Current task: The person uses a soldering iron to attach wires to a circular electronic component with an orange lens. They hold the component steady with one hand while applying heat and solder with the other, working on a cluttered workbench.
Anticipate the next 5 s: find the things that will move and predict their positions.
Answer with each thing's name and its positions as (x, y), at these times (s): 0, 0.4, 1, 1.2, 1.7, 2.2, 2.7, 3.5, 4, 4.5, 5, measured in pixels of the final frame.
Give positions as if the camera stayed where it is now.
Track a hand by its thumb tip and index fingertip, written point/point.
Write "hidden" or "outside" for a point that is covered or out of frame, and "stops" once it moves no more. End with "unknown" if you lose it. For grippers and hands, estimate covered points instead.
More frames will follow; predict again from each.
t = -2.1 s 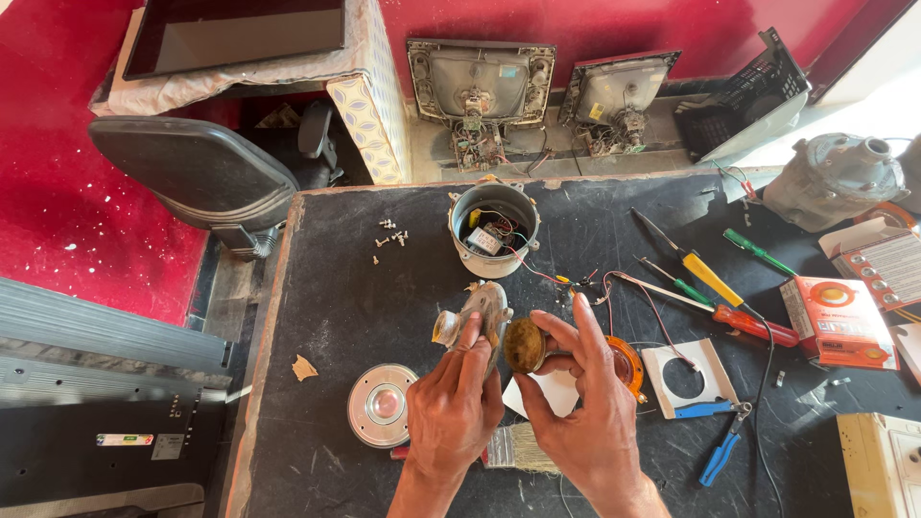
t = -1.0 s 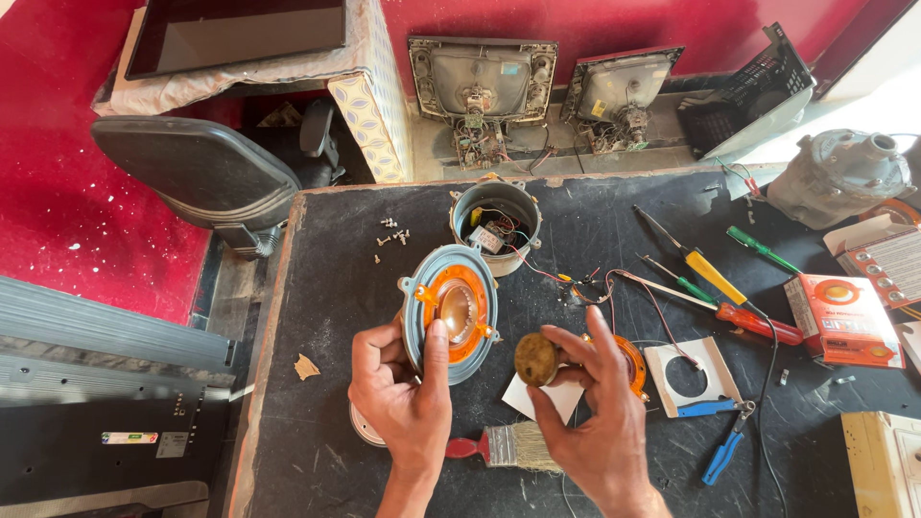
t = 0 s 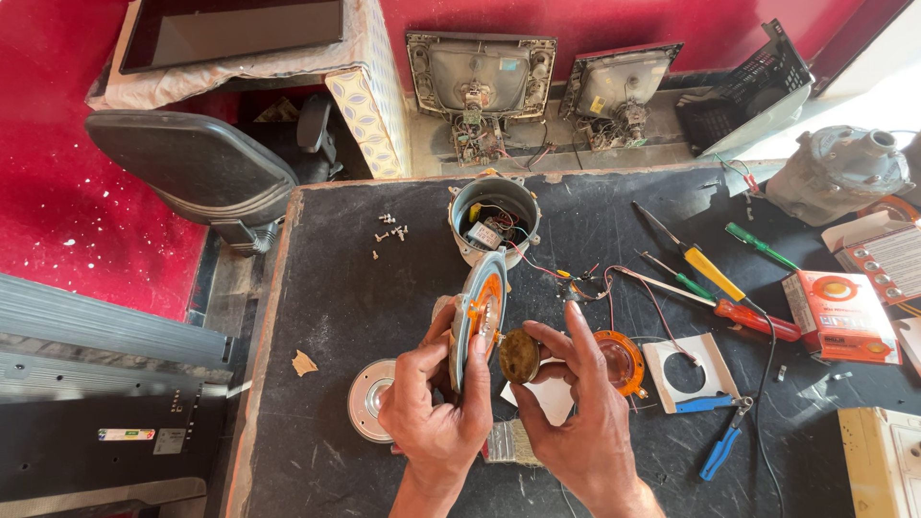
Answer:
grey round plate with orange diaphragm: (479, 317) (480, 317) (475, 313) (462, 316) (439, 324) (474, 335) (474, 326) stops
small round flux tin: (520, 355) (516, 358) (531, 350) (546, 342) (606, 299) (588, 228) (579, 231) stops
yellow-handled soldering iron: (696, 259) (696, 259) (696, 259) (696, 259) (696, 259) (696, 259) (696, 259) (696, 231) (762, 254) (737, 336) (684, 382)
small blue solder spool: hidden hidden hidden hidden (608, 417) (608, 417) (608, 417) (608, 417) (608, 417) (617, 415) (496, 401)
left hand: (478, 341)/(452, 342) (477, 339)/(452, 342) (468, 337)/(445, 340) (447, 333)/(425, 332) (407, 331)/(394, 339) (448, 341)/(440, 348) (449, 332)/(442, 338) (444, 334)/(442, 332) (469, 358)/(408, 337) (624, 447)/(635, 411) (496, 388)/(501, 376)
right hand: (515, 391)/(578, 304) (514, 394)/(569, 305) (528, 384)/(587, 298) (540, 372)/(605, 292) (598, 321)/(650, 269) (581, 241)/(604, 210) (658, 244)/(658, 225) (707, 268)/(704, 261) (779, 308)/(751, 297) (741, 412)/(725, 335) (736, 426)/(742, 369)

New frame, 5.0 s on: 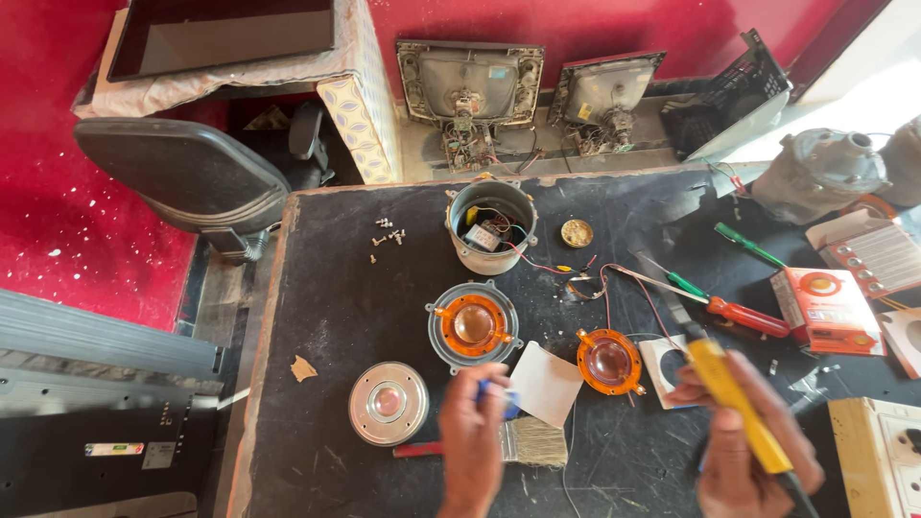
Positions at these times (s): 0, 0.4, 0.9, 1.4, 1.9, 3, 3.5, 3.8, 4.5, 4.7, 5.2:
yellow-handled soldering iron: (705, 354) (531, 360) (524, 347) (533, 344) (492, 339) (493, 334) stops
small blue solder spool: (499, 399) (400, 359) (395, 346) (398, 343) hidden hidden hidden hidden hidden hidden hidden
left hand: (499, 386)/(504, 374) (427, 345)/(422, 342) (417, 322)/(414, 317) (414, 322)/(411, 315) (423, 321)/(422, 315) stops
right hand: (735, 410)/(738, 357) (607, 388)/(576, 357) (590, 358)/(555, 346) (598, 356)/(564, 345) (555, 357)/(527, 341) (548, 355)/(521, 340) unknown

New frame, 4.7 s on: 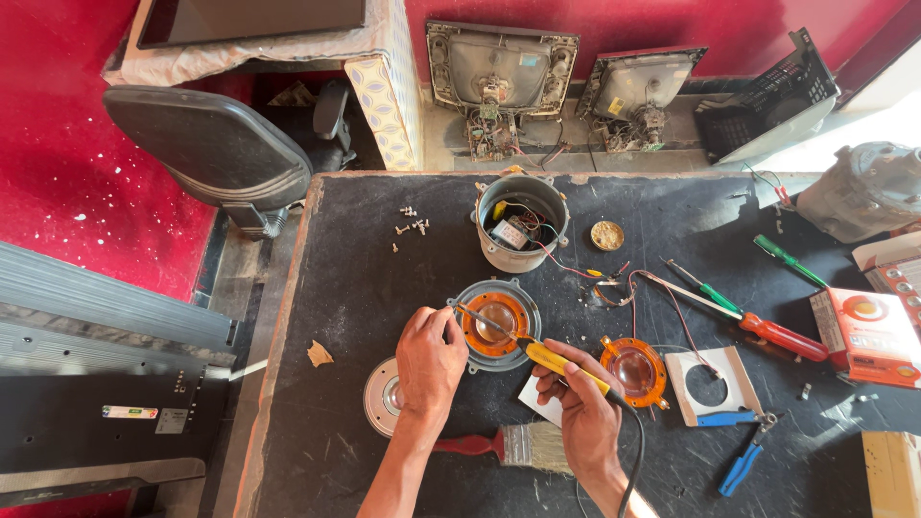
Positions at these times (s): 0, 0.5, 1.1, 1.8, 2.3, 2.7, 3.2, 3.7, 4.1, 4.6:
yellow-handled soldering iron: (538, 353) (541, 352) (540, 352) (539, 353) (541, 349) (542, 352) (541, 352) (541, 352) (540, 352) (560, 351)
left hand: (450, 318)/(450, 315) (450, 317)/(451, 316) (451, 316)/(453, 317) (452, 319)/(452, 313) (447, 321)/(429, 289) (446, 319)/(428, 291) (447, 319)/(427, 287) (448, 320)/(428, 287) stops

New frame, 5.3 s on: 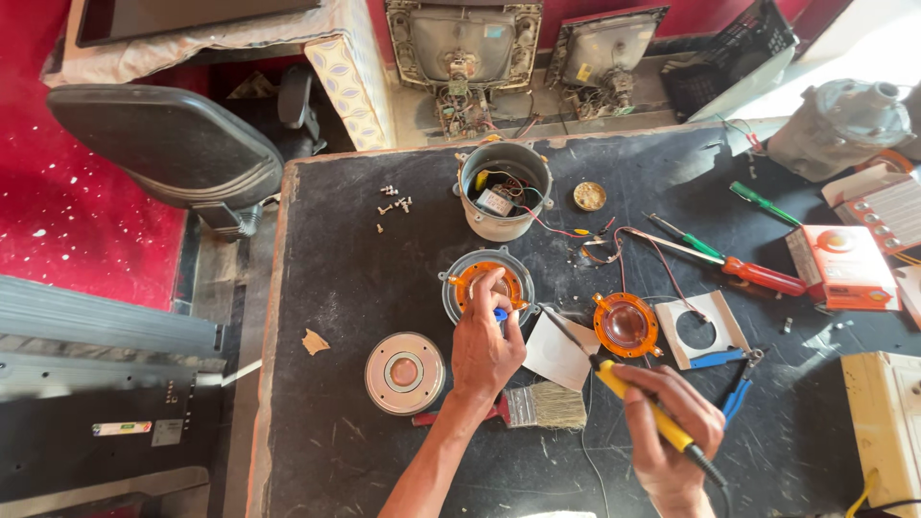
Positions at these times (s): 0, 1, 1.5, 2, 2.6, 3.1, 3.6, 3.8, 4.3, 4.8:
yellow-handled soldering iron: (612, 377) (582, 377) (582, 377) (580, 376) (597, 373) (575, 361) (563, 352) stops
small blue solder spool: (499, 314) (503, 312) (504, 312) (503, 312) (506, 312) (486, 287) (488, 278) stops
left hand: (511, 312)/(497, 269) (514, 310)/(503, 266) (514, 311)/(504, 266) (514, 311)/(504, 267) (519, 310)/(500, 271) (500, 288)/(483, 246) (500, 278)/(485, 235) stops
right hand: (638, 388)/(626, 366) (595, 396)/(587, 373) (594, 396)/(588, 373) (592, 396)/(586, 373) (613, 393)/(606, 369) (588, 386)/(590, 360) (569, 382)/(569, 354) stops

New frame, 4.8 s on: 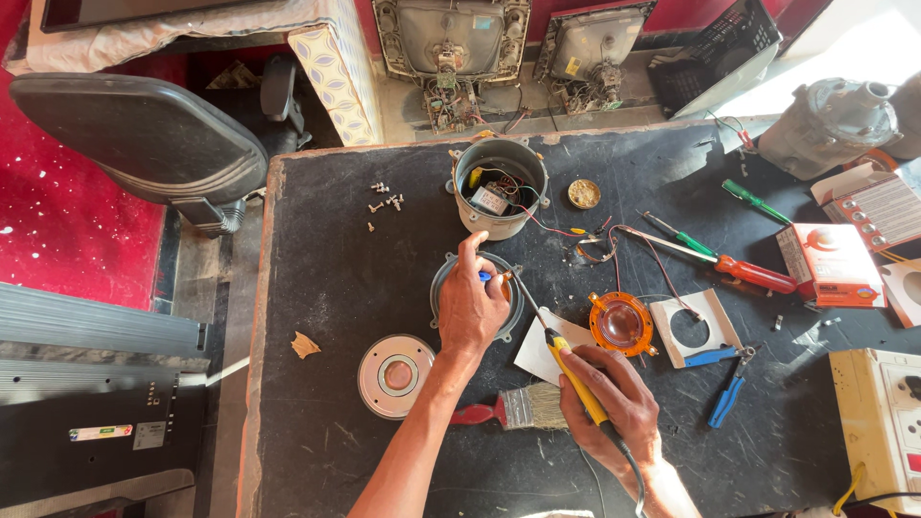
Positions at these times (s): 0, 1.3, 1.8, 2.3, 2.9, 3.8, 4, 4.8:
small blue solder spool: (484, 276) (481, 279) (481, 278) (481, 279) (475, 277) (472, 278) (471, 280) (424, 281)
left hand: (498, 276)/(483, 233) (494, 279)/(479, 235) (493, 279)/(479, 237) (494, 278)/(479, 236) (489, 278)/(473, 234) (486, 279)/(469, 236) (485, 280)/(469, 237) (443, 271)/(431, 265)

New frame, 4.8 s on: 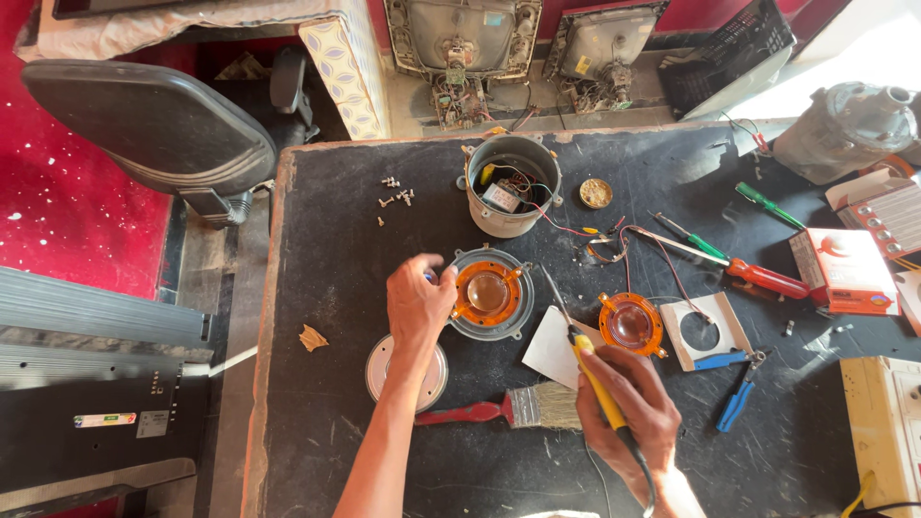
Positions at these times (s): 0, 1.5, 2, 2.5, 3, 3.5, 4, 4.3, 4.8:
grey round plate with orange diaphragm: (488, 294) (507, 304) (507, 306) (506, 305) (506, 305) (503, 305) (487, 306) stops
yellow-handled soldering iron: (583, 347) (577, 354) (576, 354) (576, 354) (574, 354) (575, 355) (743, 347) (747, 239) (710, 203)
small blue solder spool: (432, 278) (450, 298) (450, 298) (450, 297) (450, 298) (447, 299) (425, 301) (409, 300) (397, 303)
left hand: (451, 269)/(440, 262) (484, 285)/(473, 286) (484, 285)/(473, 286) (484, 285)/(474, 287) (484, 286)/(473, 286) (481, 286)/(471, 286) (455, 286)/(443, 284) (436, 285)/(419, 278) (411, 307)/(405, 274)
right hand: (582, 378)/(582, 350) (581, 387)/(580, 357) (580, 386)/(578, 357) (578, 387)/(576, 357) (578, 387)/(575, 356) (581, 385)/(579, 356) (737, 371)/(750, 351) (742, 278)/(748, 240) (713, 250)/(703, 209)

